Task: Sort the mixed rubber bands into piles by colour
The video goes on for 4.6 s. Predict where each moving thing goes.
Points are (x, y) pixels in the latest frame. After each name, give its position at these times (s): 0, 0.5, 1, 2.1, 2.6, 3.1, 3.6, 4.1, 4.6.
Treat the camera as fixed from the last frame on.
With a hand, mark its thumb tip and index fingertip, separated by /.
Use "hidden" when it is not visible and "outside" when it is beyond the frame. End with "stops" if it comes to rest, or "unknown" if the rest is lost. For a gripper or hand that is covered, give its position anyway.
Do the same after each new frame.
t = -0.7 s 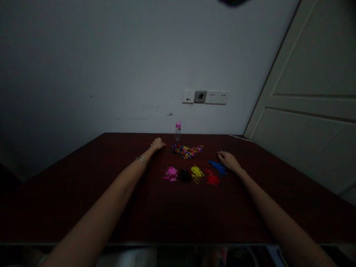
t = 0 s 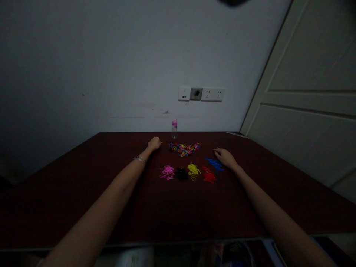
yellow rubber band: hidden (188, 156) (192, 165) hidden hidden hidden hidden hidden hidden
yellow rubber band: hidden hidden hidden hidden hidden (199, 143) (196, 145) (193, 162) hidden
left hand: (161, 143)/(160, 143) (185, 157)/(185, 157) (192, 166)/(191, 167) (163, 141)/(164, 148) (162, 141)/(163, 148) (162, 141)/(163, 148) (162, 141)/(163, 148) (163, 142)/(164, 148) (173, 149)/(173, 149)
right hand: (215, 152)/(213, 150) (216, 153)/(213, 150) (216, 153)/(213, 150) (214, 150)/(211, 146) (202, 145)/(200, 139) (202, 144)/(200, 141) (201, 147)/(197, 147) (198, 162)/(194, 162) (212, 146)/(210, 145)

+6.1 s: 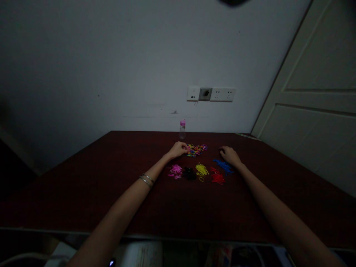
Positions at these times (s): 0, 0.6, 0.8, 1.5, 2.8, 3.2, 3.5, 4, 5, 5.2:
red rubber band: (188, 150) (214, 172) (216, 173) hidden hidden hidden hidden hidden hidden hidden
pink rubber band: hidden hidden hidden hidden (205, 147) (205, 146) (189, 149) (177, 163) hidden hidden
left hand: (189, 151)/(189, 152) (214, 172)/(213, 171) (216, 171)/(215, 170) (169, 139)/(169, 143) (171, 142)/(171, 147) (171, 142)/(171, 147) (171, 142)/(171, 147) (171, 142)/(171, 147) (173, 147)/(173, 149) (176, 150)/(177, 150)
right hand: (221, 151)/(219, 149) (221, 151)/(219, 149) (221, 152)/(219, 149) (221, 152)/(219, 150) (206, 149)/(204, 147) (206, 147)/(205, 145) (193, 150)/(191, 149) (180, 163)/(175, 162) (223, 150)/(222, 147) (223, 151)/(222, 148)

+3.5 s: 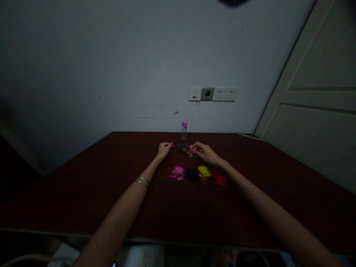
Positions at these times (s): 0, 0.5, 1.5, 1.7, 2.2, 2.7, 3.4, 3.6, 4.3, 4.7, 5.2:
pink rubber band: (191, 150) (179, 165) hidden hidden hidden hidden hidden hidden hidden hidden hidden
black rubber band: hidden hidden hidden hidden hidden hidden hidden (186, 150) (197, 169) (195, 167) hidden
left hand: (172, 143)/(173, 147) (172, 143)/(173, 147) (175, 148)/(175, 149) (178, 151)/(179, 151) (189, 156)/(188, 155) (186, 155)/(187, 154) (185, 152)/(185, 153) (186, 150)/(185, 151) (197, 168)/(197, 168) (196, 166)/(192, 167) (180, 144)/(179, 149)
right hand: (194, 151)/(193, 150) (182, 164)/(177, 163) (226, 151)/(224, 148) stops

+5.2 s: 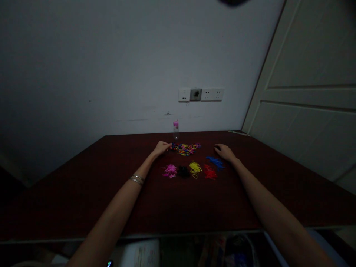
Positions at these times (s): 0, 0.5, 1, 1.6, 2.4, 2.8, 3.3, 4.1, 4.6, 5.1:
yellow rubber band: hidden hidden hidden hidden hidden hidden hidden (176, 149) (194, 162) hidden
left hand: (173, 144)/(172, 149) (169, 144)/(169, 150) (170, 146)/(170, 151) (170, 146)/(170, 151) (170, 146)/(170, 151) (172, 149)/(171, 151) (177, 154)/(177, 154) (175, 149)/(176, 150) (192, 163)/(193, 164) (186, 153)/(184, 156)
right hand: (215, 148)/(213, 146) (195, 153)/(195, 154) (192, 153)/(192, 154) (185, 154)/(185, 155) (197, 146)/(195, 145) (217, 147)/(215, 147) stops

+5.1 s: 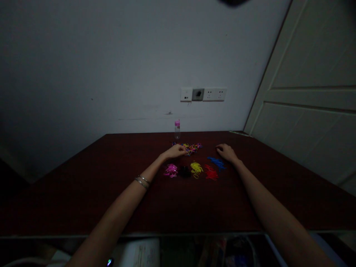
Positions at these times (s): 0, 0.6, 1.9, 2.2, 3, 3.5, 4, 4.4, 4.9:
blue rubber band: hidden hidden hidden (200, 147) (189, 148) (201, 145) (215, 157) hidden hidden
left hand: (187, 153)/(185, 156) (173, 143)/(173, 149) (173, 145)/(174, 150) (174, 145)/(174, 150) (188, 148)/(188, 151) (183, 144)/(183, 141) (178, 147)/(180, 145) (178, 148)/(181, 146) (175, 154)/(176, 153)
right hand: (218, 149)/(216, 147) (200, 152)/(199, 150) (201, 149)/(200, 149) (201, 149)/(200, 149) (193, 147)/(192, 148) (203, 144)/(203, 145) (217, 156)/(216, 156) (217, 150)/(216, 150) (219, 150)/(217, 150)

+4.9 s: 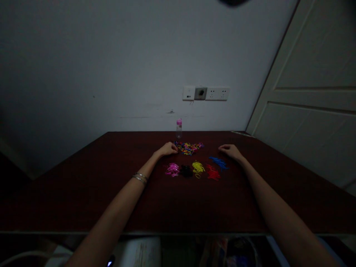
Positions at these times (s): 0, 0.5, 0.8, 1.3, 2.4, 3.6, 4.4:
black rubber band: hidden (178, 153) (184, 162) hidden hidden hidden hidden
left hand: (176, 153)/(178, 152) (176, 153)/(177, 154) (181, 159)/(183, 161) (180, 152)/(180, 153) (170, 144)/(172, 146) stops
right hand: (220, 150)/(219, 150) (220, 149)/(218, 150) (219, 150)/(218, 150) (219, 150)/(218, 150) (197, 153)/(196, 153) (189, 157)/(189, 159) (217, 146)/(216, 147)

